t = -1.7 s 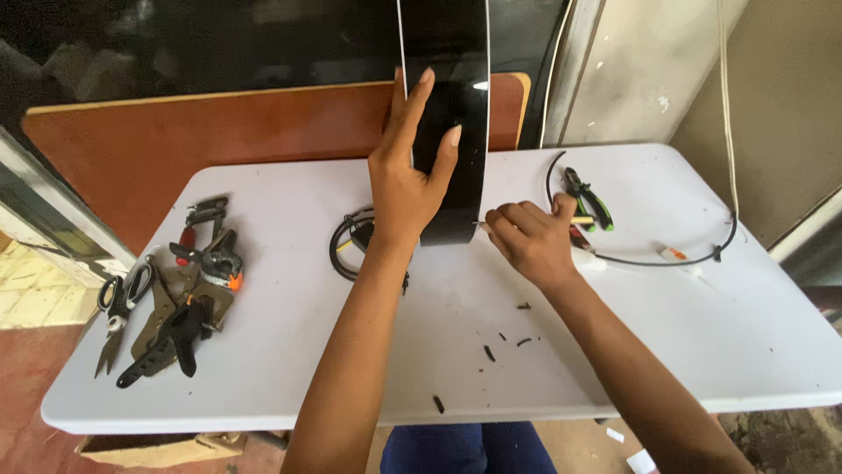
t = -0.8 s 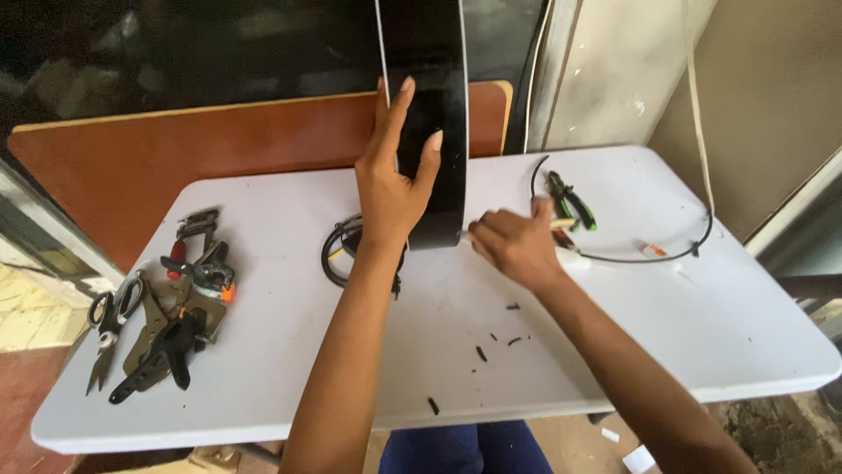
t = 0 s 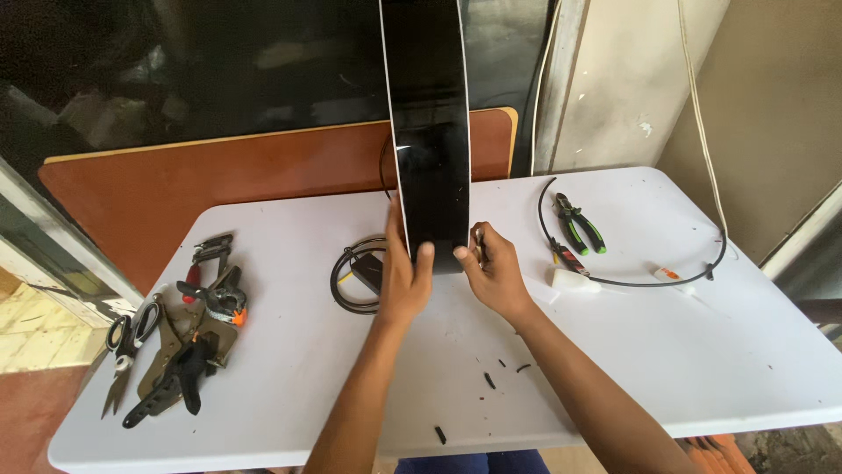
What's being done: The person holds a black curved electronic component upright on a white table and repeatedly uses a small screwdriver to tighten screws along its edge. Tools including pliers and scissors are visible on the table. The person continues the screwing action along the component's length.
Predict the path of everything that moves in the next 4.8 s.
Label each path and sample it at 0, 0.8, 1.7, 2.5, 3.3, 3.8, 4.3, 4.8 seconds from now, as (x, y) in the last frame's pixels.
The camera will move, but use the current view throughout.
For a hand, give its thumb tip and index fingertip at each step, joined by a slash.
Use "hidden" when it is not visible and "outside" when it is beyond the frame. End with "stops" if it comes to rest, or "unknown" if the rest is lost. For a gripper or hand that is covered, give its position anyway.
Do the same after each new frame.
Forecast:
small yellow and black hand tool: (480, 246) (504, 196) (537, 174) (534, 200) (531, 225) (531, 250) (529, 228) (526, 234)
left hand: (429, 241)/(392, 198) (434, 175)/(382, 131) (433, 150)/(377, 110) stops
right hand: (459, 246)/(470, 253) (514, 177)/(474, 197) (472, 156)/(485, 171) (475, 183)/(489, 200) (477, 198)/(483, 218) (473, 240)/(479, 248) (474, 207)/(480, 222) (474, 212)/(479, 231)

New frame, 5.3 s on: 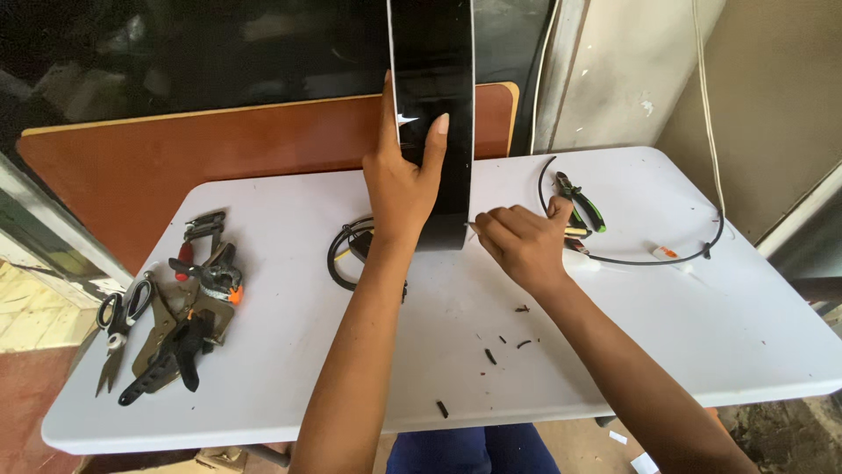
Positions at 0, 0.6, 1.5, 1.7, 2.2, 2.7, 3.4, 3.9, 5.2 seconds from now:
black round component with white edges: (434, 116) (434, 115) (436, 109) (438, 112) (436, 114) (432, 120) (449, 124) (445, 122) (447, 132)
small yellow and black hand tool: (530, 229) (531, 231) (515, 178) (516, 179) (512, 196) (493, 245) (551, 190) (556, 165) (553, 180)
left hand: (441, 120)/(389, 75) (442, 122)/(389, 75) (480, 178)/(458, 143) (475, 158)/(462, 160) (427, 153)/(418, 158) (435, 233)/(400, 205) (440, 160)/(427, 115) (464, 133)/(421, 88) (464, 132)/(420, 88)
right hand: (482, 210)/(485, 227) (484, 217)/(482, 230) (487, 174)/(479, 169) (478, 173)/(477, 168) (475, 202)/(494, 183) (469, 230)/(472, 202) (537, 163)/(513, 177) (510, 145)/(502, 154) (500, 152)/(509, 175)

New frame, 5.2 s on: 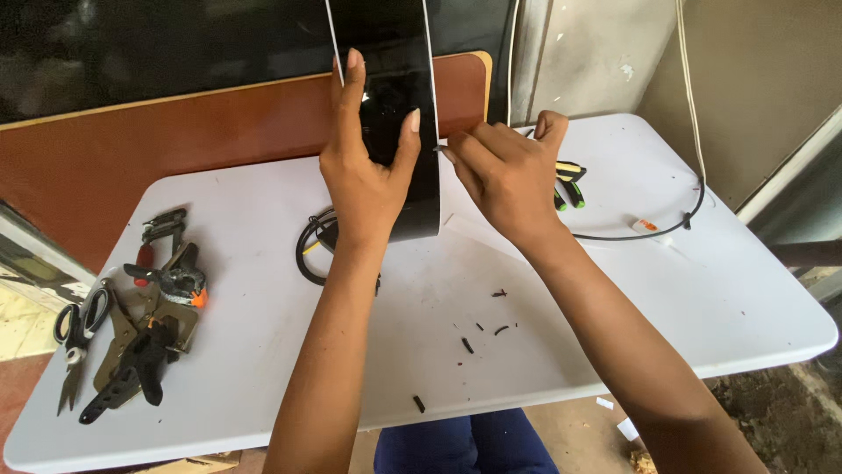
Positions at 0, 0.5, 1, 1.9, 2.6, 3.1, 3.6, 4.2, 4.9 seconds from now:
small yellow and black hand tool: (513, 161) (509, 165) (510, 162) (506, 206) (501, 220) (503, 220) (462, 229) (478, 201) (465, 171)
left hand: (412, 112)/(353, 63) (409, 112)/(350, 64) (409, 115)/(352, 62) (410, 113)/(353, 61) (411, 113)/(353, 62) (410, 111)/(351, 64) (404, 200)/(353, 155) (413, 145)/(347, 102) (378, 69)/(321, 34)
right hand: (454, 133)/(466, 158) (456, 139)/(461, 156) (451, 142)/(460, 156) (453, 194)/(459, 208) (464, 207)/(452, 220) (464, 212)/(466, 222) (433, 226)/(439, 205) (452, 172)/(457, 224) (435, 165)/(416, 117)

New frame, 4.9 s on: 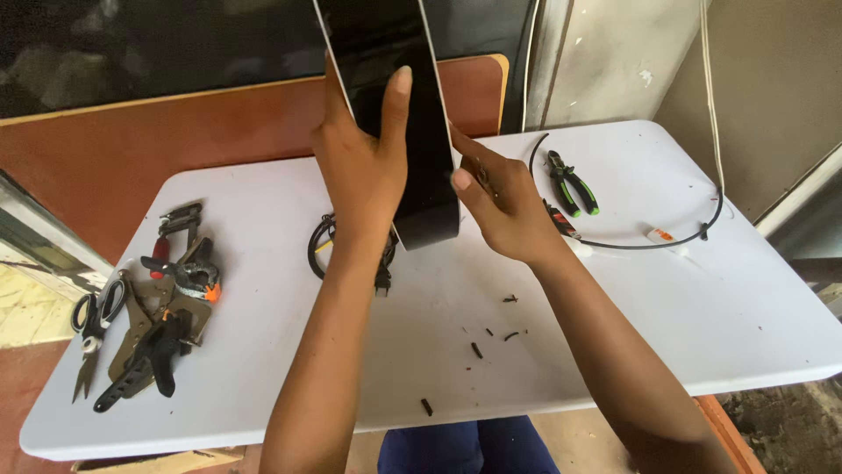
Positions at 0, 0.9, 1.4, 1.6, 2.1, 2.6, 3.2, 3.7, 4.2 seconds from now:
black round component with white edges: (400, 118) (389, 108) (396, 106) (396, 106) (394, 107) (393, 100) (395, 94) (393, 97) (381, 95)
small yellow and black hand tool: (483, 176) (470, 171) (476, 169) (475, 172) (501, 143) (500, 153) (520, 155) (521, 164) (518, 180)
left hand: (400, 73)/(345, 38) (395, 116)/(338, 66) (412, 159)/(350, 107) (412, 160)/(352, 107) (414, 164)/(349, 108) (420, 169)/(353, 126) (395, 191)/(358, 139) (398, 195)/(363, 148) (390, 196)/(361, 152)
right hand: (453, 169)/(435, 122) (445, 160)/(437, 129) (453, 160)/(445, 132) (452, 161)/(445, 137) (485, 134)/(480, 136) (454, 147)/(455, 149) (463, 144)/(464, 151) (464, 157)/(463, 162) (461, 175)/(460, 180)

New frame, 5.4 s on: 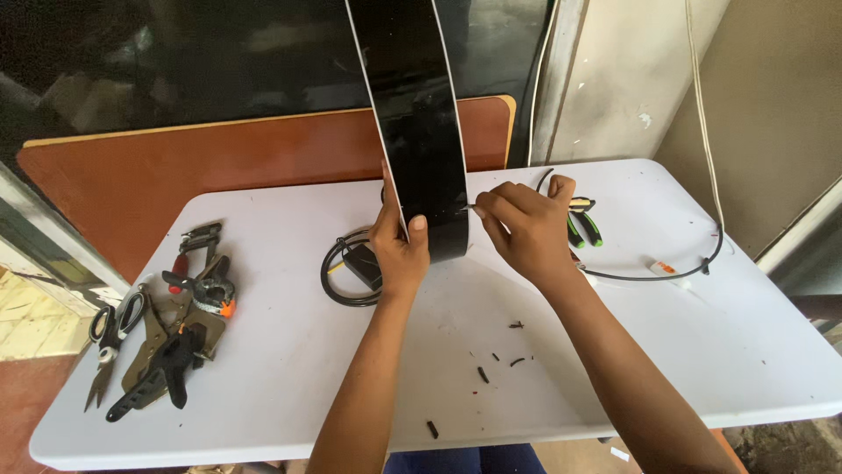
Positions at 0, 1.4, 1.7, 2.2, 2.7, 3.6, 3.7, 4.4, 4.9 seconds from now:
black round component with white edges: (418, 126) (414, 127) (418, 127) (430, 127) (421, 122) (423, 122) (427, 123) (429, 112) (428, 121)
small yellow and black hand tool: (531, 205) (524, 230) (486, 232) (480, 231) (477, 211) (529, 205) (531, 207) (534, 206) (532, 221)
left hand: (420, 217)/(389, 173) (416, 212)/(386, 167) (412, 211)/(384, 166) (401, 143)/(415, 133) (421, 203)/(382, 154) (417, 208)/(391, 182) stops
right hand: (482, 202)/(478, 205) (475, 231)/(477, 241) (487, 220)/(475, 229) (495, 186)/(477, 196) (488, 179)/(472, 187) (477, 202)/(477, 208) (483, 203)/(481, 208) (484, 205)/(483, 208) (473, 227)/(479, 232)

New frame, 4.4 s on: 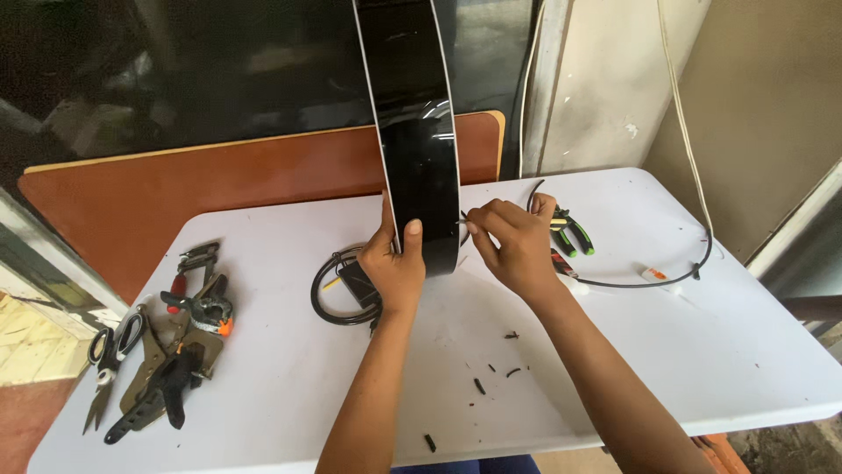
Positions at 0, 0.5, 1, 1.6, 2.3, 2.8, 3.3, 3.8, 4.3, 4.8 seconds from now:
black round component with white edges: (416, 134) (415, 143) (396, 140) (391, 146) (392, 148) (397, 147) (406, 148) (413, 141) (412, 128) (408, 124)
small yellow and black hand tool: (517, 221) (517, 236) (499, 230) (498, 248) (464, 254) (460, 264) (462, 266) (467, 235) (473, 223) (483, 189)
left hand: (413, 221)/(384, 196) (407, 221)/(383, 195) (394, 222)/(373, 196) (386, 221)/(369, 197) (389, 222)/(368, 197) (406, 253)/(376, 211) (404, 270)/(379, 230) (411, 252)/(381, 209) (434, 252)/(375, 210) (424, 250)/(375, 214)
right hand: (469, 221)/(469, 224) (460, 242)/(466, 247) (456, 231)/(456, 233) (456, 249)/(451, 253) (434, 268)/(456, 260) (437, 263)/(451, 275) (438, 261)/(451, 279) (452, 226)/(462, 253) (445, 225)/(473, 238) (486, 181)/(472, 206)

